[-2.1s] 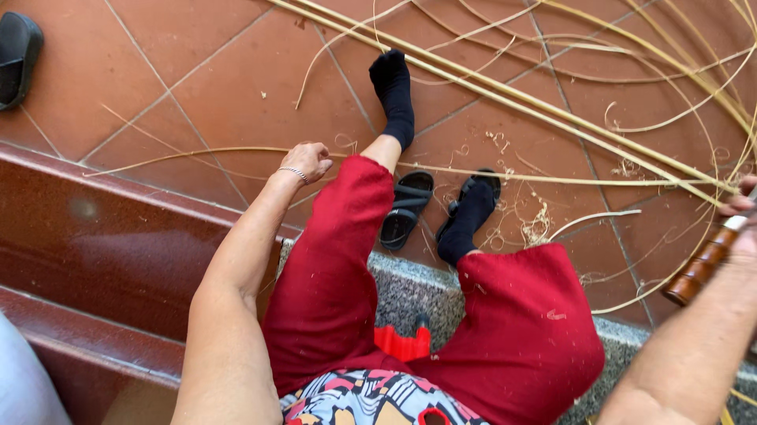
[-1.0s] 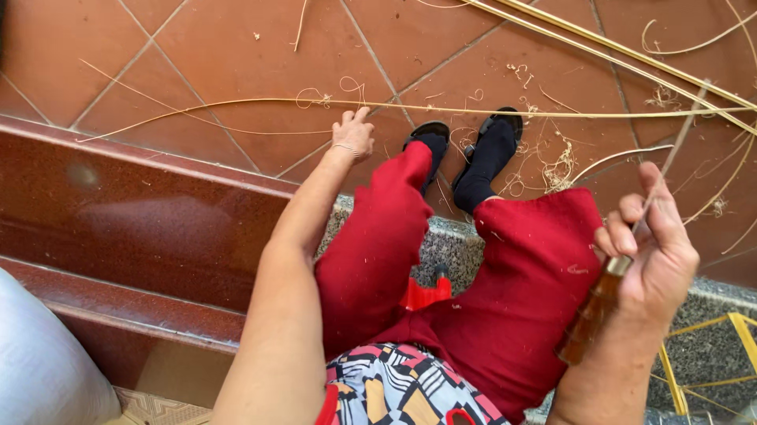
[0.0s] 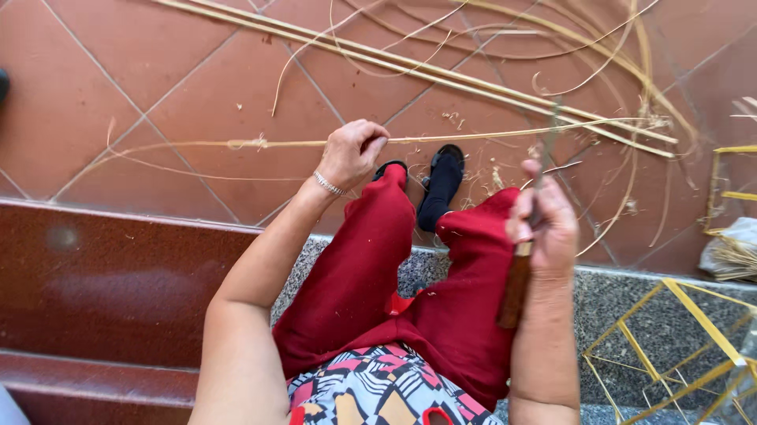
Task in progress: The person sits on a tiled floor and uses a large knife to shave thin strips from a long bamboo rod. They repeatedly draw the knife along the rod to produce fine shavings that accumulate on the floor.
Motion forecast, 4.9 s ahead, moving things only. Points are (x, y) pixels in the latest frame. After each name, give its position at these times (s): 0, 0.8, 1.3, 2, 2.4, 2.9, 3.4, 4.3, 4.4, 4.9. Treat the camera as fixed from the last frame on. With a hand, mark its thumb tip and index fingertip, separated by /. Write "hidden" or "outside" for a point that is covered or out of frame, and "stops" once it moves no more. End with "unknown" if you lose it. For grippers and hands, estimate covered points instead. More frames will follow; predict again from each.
large knife with wooden handle: (531, 218) (627, 271) (639, 278) (652, 277) (644, 316) (532, 254) (450, 267) (429, 285) (439, 281) (472, 276)
long thin bamboo strip: (396, 139) (378, 204) (380, 237) (380, 251) (434, 207) (413, 141) (379, 254) (378, 275) (378, 276) (343, 265)
left hand: (385, 139)/(385, 135) (270, 205)/(276, 206) (136, 211)/(144, 212) (175, 247)/(176, 252) (61, 292)/(76, 288) (174, 241)/(132, 229) (345, 253)/(344, 245) (352, 276)/(349, 273) (337, 279)/(334, 277) (226, 264)/(224, 259)
right hand: (545, 189)/(529, 166) (675, 224)/(659, 206) (688, 224)/(681, 220) (674, 220)/(666, 219) (636, 245)/(631, 232) (559, 205)/(553, 185) (453, 243)/(450, 235) (426, 268)/(423, 256) (439, 266)/(437, 255) (477, 259)/(478, 250)

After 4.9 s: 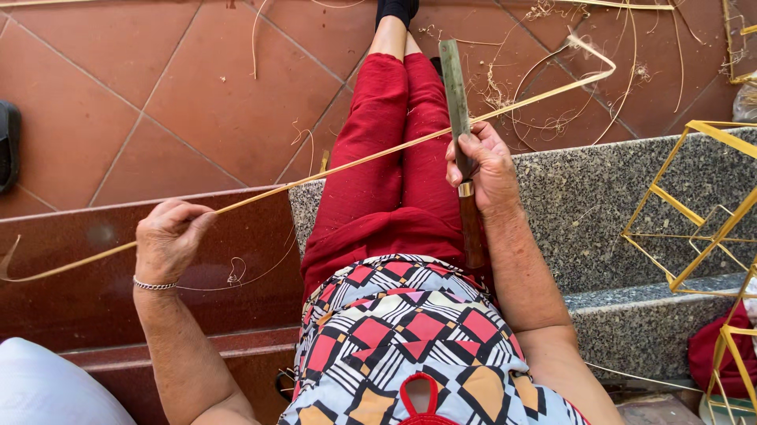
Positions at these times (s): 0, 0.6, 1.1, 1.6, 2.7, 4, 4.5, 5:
large knife with wooden handle: (464, 159) (405, 191) (476, 156) (427, 182) (419, 192) (430, 190) (422, 196) (424, 190)
long thin bamboo strip: (319, 176) (305, 211) (318, 184) (357, 183) (297, 205) (285, 217) stops
left hand: (220, 215)/(216, 211) (374, 176)/(374, 166) (284, 205)/(284, 199) (363, 192)/(361, 176) (365, 183)/(383, 160) (362, 187)/(363, 176) (365, 190)/(369, 178) (364, 192)/(366, 181)
right hand: (462, 138)/(463, 130) (401, 171)/(399, 157) (477, 131)/(480, 120) (422, 160)/(427, 144) (412, 176)/(407, 150) (420, 170)/(413, 140) (412, 178)/(408, 156) (420, 175)/(435, 138)

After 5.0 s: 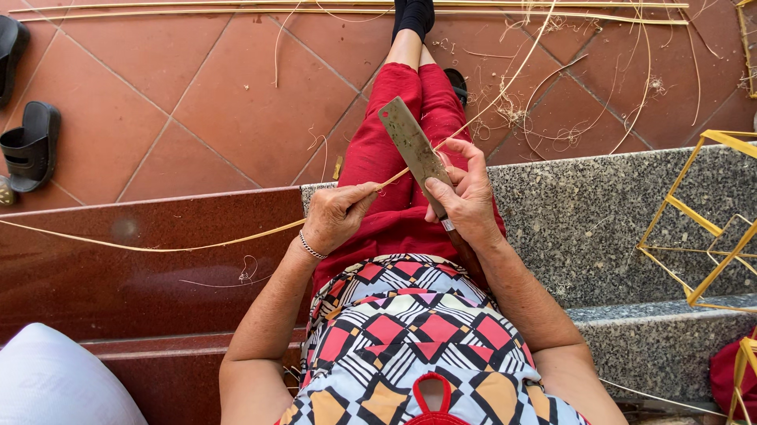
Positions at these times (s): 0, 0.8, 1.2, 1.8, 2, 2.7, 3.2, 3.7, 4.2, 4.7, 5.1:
large knife with wooden handle: (434, 195) (652, 156) (465, 195) (432, 200) (450, 192) (490, 169) (448, 191) (555, 163) (530, 206) (534, 207) (527, 199)
long thin bamboo strip: (298, 222) (266, 227) (263, 230) (294, 217) (275, 217) (289, 203) (263, 239) (229, 231) (251, 199) (261, 180) (257, 192)
left hand: (375, 196)/(378, 186) (347, 195)/(353, 189) (343, 201)/(352, 201) (380, 189)/(381, 183) (360, 194)/(363, 189) (307, 205)/(312, 200) (386, 202)/(388, 186) (381, 183)/(382, 177) (416, 163)/(412, 155) (418, 168)/(412, 167) (409, 172)/(406, 171)
right hand: (431, 180)/(446, 144) (679, 127)/(697, 114) (461, 171)/(450, 152) (422, 183)/(419, 166) (443, 171)/(442, 159) (489, 152)/(491, 142) (446, 168)/(450, 159) (568, 125)/(547, 120) (554, 174)/(513, 147) (564, 188)/(523, 156) (567, 170)/(509, 146)

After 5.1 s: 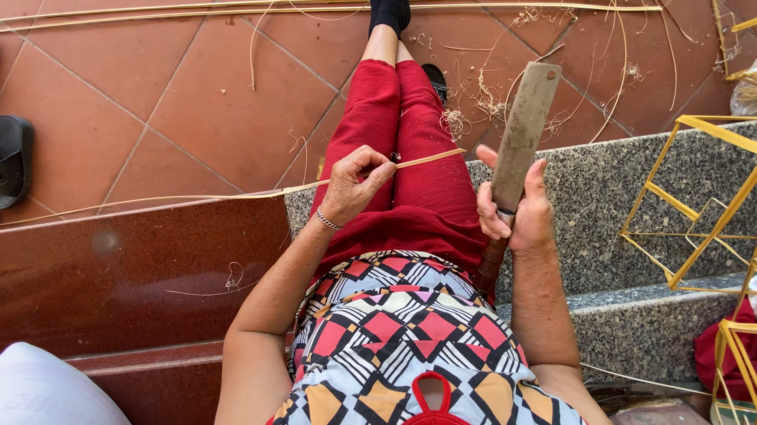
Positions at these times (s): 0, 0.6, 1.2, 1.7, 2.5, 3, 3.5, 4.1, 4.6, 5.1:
large knife with wooden handle: (509, 191) (472, 199) (469, 215) (468, 220) (470, 230) (467, 230) (469, 235) (506, 196) (565, 188) (481, 212)
long thin bamboo strip: (237, 196) (230, 195) (215, 192) (213, 186) (211, 178) (212, 174) (211, 171) (218, 202) (247, 218) (224, 197)
left hand: (392, 169)/(389, 169) (394, 171)/(393, 169) (427, 199)/(421, 190) (425, 201)/(423, 194) (424, 213)/(428, 198) (425, 217)/(427, 200) (424, 222)/(427, 203) (457, 188)/(452, 162) (382, 191)/(389, 191) (428, 207)/(426, 186)
right hand: (545, 160)/(488, 139) (487, 188)/(466, 146) (497, 206)/(437, 181) (497, 219)/(438, 194) (497, 231)/(438, 217) (497, 234)/(438, 217) (498, 239)/(442, 229) (536, 202)/(485, 177) (607, 177)/(550, 160) (509, 216)/(456, 188)

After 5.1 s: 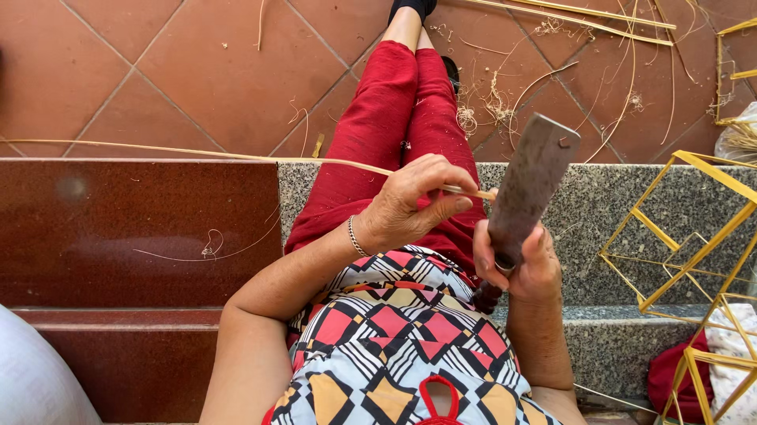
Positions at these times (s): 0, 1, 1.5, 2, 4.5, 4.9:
large knife with wooden handle: (516, 222) (502, 249) (499, 252) (495, 247) hidden (643, 199)
long thin bamboo strip: (248, 157) (251, 134) (251, 128) (254, 124) (299, 160) (293, 186)
left hand: (465, 208)/(469, 186) (461, 229)/(471, 214) (460, 232)/(471, 217) (461, 233)/(469, 218) (447, 397)/(447, 367) (460, 301)/(450, 287)
right hand: (547, 232)/(493, 193) (532, 263)/(474, 245) (524, 268)/(472, 230) (514, 262)/(477, 223) (600, 412)/(528, 384) (683, 223)/(590, 211)

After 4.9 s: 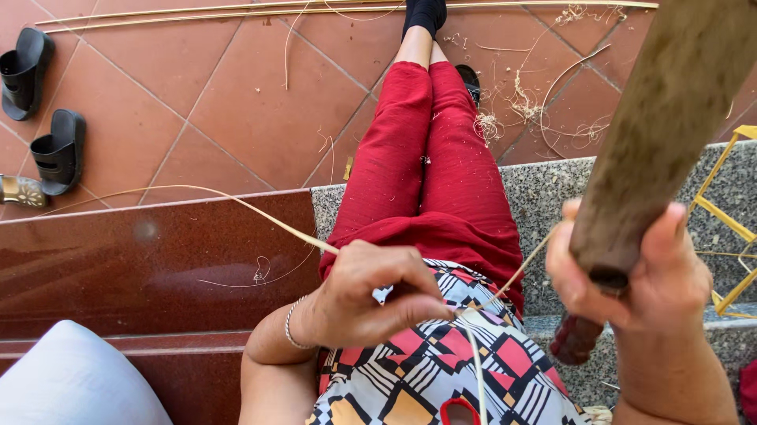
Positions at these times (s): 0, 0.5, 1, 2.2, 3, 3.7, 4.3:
large knife with wooden handle: (633, 195) (629, 131) (510, 212) (515, 145) (542, 109) (574, 80) (501, 111)
long thin bamboo strip: (284, 226) (309, 241) (323, 223) (345, 180) (326, 152) (328, 113) (445, 96)
left hand: (443, 316)/(433, 303) (428, 230)/(423, 226) (434, 208)/(421, 211) (406, 173)/(407, 171) (395, 133)/(390, 138) (374, 91)/(371, 94) (437, 99)/(435, 100)
right hand: (682, 216)/(579, 214) (686, 118)/(618, 117) (552, 213)/(487, 187) (534, 115)/(486, 131) (561, 65)/(515, 83) outside/(533, 20) (525, 75)/(467, 89)

